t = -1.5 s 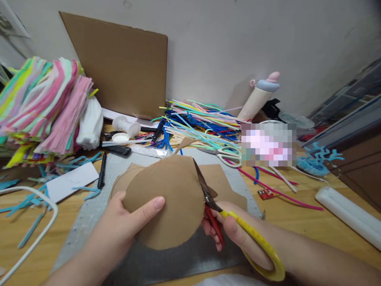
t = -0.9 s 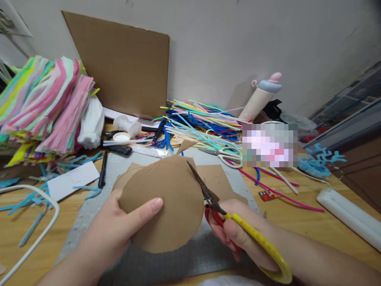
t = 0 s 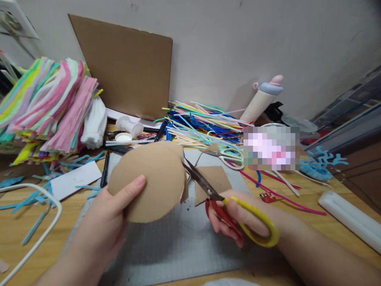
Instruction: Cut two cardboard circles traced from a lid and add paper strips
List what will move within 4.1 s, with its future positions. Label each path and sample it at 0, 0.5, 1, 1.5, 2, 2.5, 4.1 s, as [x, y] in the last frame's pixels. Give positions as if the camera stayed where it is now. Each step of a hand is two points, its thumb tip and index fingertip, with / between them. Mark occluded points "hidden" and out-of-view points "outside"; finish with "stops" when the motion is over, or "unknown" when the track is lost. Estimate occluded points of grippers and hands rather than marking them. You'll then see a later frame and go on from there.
scissors with yellow and red handles: [219, 199] [219, 203] [220, 203] [217, 204] [216, 208] hidden [220, 210]
plain cardboard circle: [147, 183] [138, 179] [146, 182] [162, 196] [166, 198] [168, 201] [168, 207]
left hand: [147, 175]/[144, 163] [149, 179]/[138, 171] [149, 176]/[145, 162] [167, 189]/[158, 172] [170, 195]/[159, 176] [170, 197]/[159, 179] [171, 199]/[162, 187]
right hand: [228, 197]/[219, 232] [229, 207]/[222, 231] [228, 203]/[222, 231] [226, 213]/[208, 226] [226, 228]/[189, 213] unknown

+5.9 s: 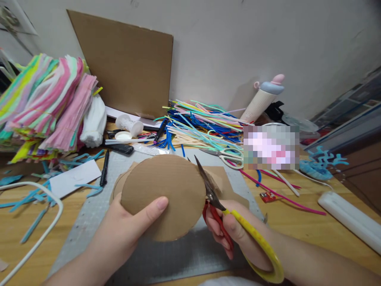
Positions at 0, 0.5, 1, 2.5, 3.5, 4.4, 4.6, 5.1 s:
scissors with yellow and red handles: [219, 207] [219, 208] hidden [250, 152] [221, 179] [199, 175] [197, 172] [206, 168]
plain cardboard circle: [164, 198] [157, 197] [166, 205] [163, 185] [197, 193] [167, 200] [166, 206] [166, 206]
cardboard piece with black traced circle: [119, 184] [119, 184] [119, 184] hidden [139, 194] [108, 172] [132, 182] [168, 192]
left hand: [171, 192]/[158, 174] [164, 192]/[155, 173] [171, 199]/[162, 180] [154, 176]/[155, 171] [155, 209]/[139, 167] [78, 151]/[78, 140] [108, 155]/[106, 145] [154, 165]/[163, 162]

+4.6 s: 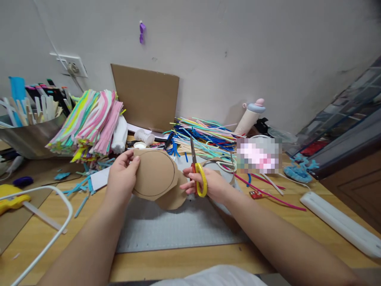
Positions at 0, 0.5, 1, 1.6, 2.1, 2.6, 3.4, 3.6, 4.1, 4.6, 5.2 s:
scissors with yellow and red handles: [196, 168] [202, 164] [204, 179] [198, 186] [200, 183] [203, 188] [205, 185] stops
cardboard piece with black traced circle: [154, 173] [178, 176] [159, 165] [165, 170] [167, 172] [167, 174] [171, 177] [171, 176] [170, 172] [167, 175] [171, 178]
left hand: [140, 155]/[137, 149] [169, 161]/[173, 161] [153, 165]/[148, 159] [163, 173]/[154, 165] [165, 177]/[152, 166] [165, 179]/[152, 168] [168, 182]/[155, 170] [170, 181]/[157, 171] [171, 176]/[158, 166] [163, 169]/[157, 164] [169, 172]/[162, 169]
right hand: [187, 174]/[186, 172] [190, 175]/[192, 173] [203, 187]/[197, 192] [199, 190]/[190, 199] [203, 184]/[192, 199] [204, 189]/[199, 206] [206, 185]/[196, 201] [206, 186]/[198, 203] [204, 187]/[203, 204] [203, 186]/[199, 201] [205, 185]/[201, 200]

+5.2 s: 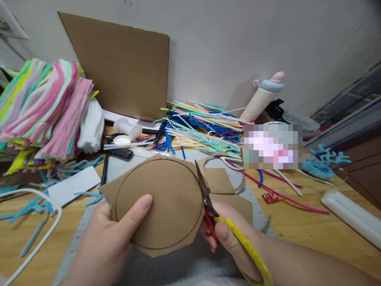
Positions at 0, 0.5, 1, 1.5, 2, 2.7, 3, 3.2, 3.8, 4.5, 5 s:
scissors with yellow and red handles: [213, 213] [212, 212] [215, 209] [214, 213] [213, 211] [213, 204] [214, 208] [215, 209] [214, 209] [208, 214] [210, 217]
cardboard piece with black traced circle: [158, 204] [155, 203] [158, 208] [160, 211] [153, 209] [156, 196] [159, 201] [160, 202] [158, 203] [151, 209] [156, 220]
left hand: [154, 193]/[146, 181] [150, 191]/[144, 178] [152, 197]/[146, 186] [155, 197]/[147, 188] [149, 192]/[146, 185] [156, 193]/[152, 178] [159, 196]/[155, 183] [162, 197]/[160, 189] [160, 197]/[155, 184] [147, 184]/[143, 177] [157, 193]/[152, 190]
right hand: [220, 227]/[207, 236] [214, 225]/[214, 237] [227, 225]/[209, 231] [220, 223]/[213, 239] [211, 222]/[222, 237] [222, 209]/[204, 230] [223, 228]/[204, 225] [224, 224]/[207, 228] [217, 216]/[214, 235] [206, 234]/[214, 237] [215, 233]/[206, 242]

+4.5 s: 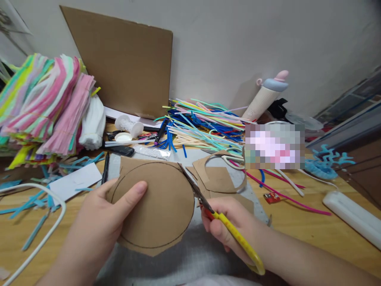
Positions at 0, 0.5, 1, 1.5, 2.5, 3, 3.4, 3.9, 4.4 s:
cardboard piece with black traced circle: [153, 206] [158, 217] [161, 220] [160, 218] [155, 219] [158, 199] [162, 208] stops
left hand: [149, 181]/[144, 174] [159, 190]/[154, 187] [158, 190]/[153, 180] [158, 189]/[152, 182] [155, 190]/[149, 181] [155, 186]/[151, 177] [160, 195]/[156, 184] [160, 192]/[156, 183] [161, 193]/[158, 186]
right hand: [209, 231]/[216, 235] [219, 230]/[208, 239] [224, 238]/[207, 241] [222, 235]/[209, 243] [214, 229]/[227, 243] [220, 222]/[211, 234] [224, 230]/[209, 233] [224, 231]/[211, 234] [220, 228]/[214, 237]

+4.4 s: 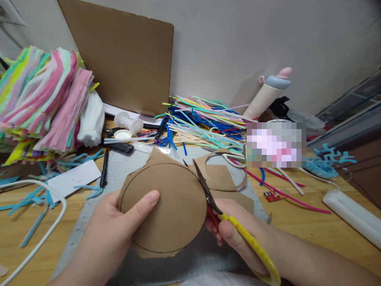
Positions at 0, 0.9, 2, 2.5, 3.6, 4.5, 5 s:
scissors with yellow and red handles: [217, 211] [215, 207] [216, 211] [217, 212] [214, 196] [215, 200] [217, 204]
cardboard piece with black traced circle: [163, 207] [157, 199] [163, 209] [163, 208] [160, 189] [156, 193] [160, 198]
left hand: [161, 190]/[158, 183] [155, 184]/[150, 173] [159, 190]/[153, 178] [160, 190]/[155, 181] [153, 182]/[150, 169] [153, 183]/[150, 172] [157, 188]/[152, 179]
right hand: [222, 226]/[214, 236] [219, 223]/[216, 233] [223, 236]/[210, 232] [219, 224]/[211, 233] [211, 211]/[209, 217] [216, 213]/[211, 217] [223, 216]/[212, 222]

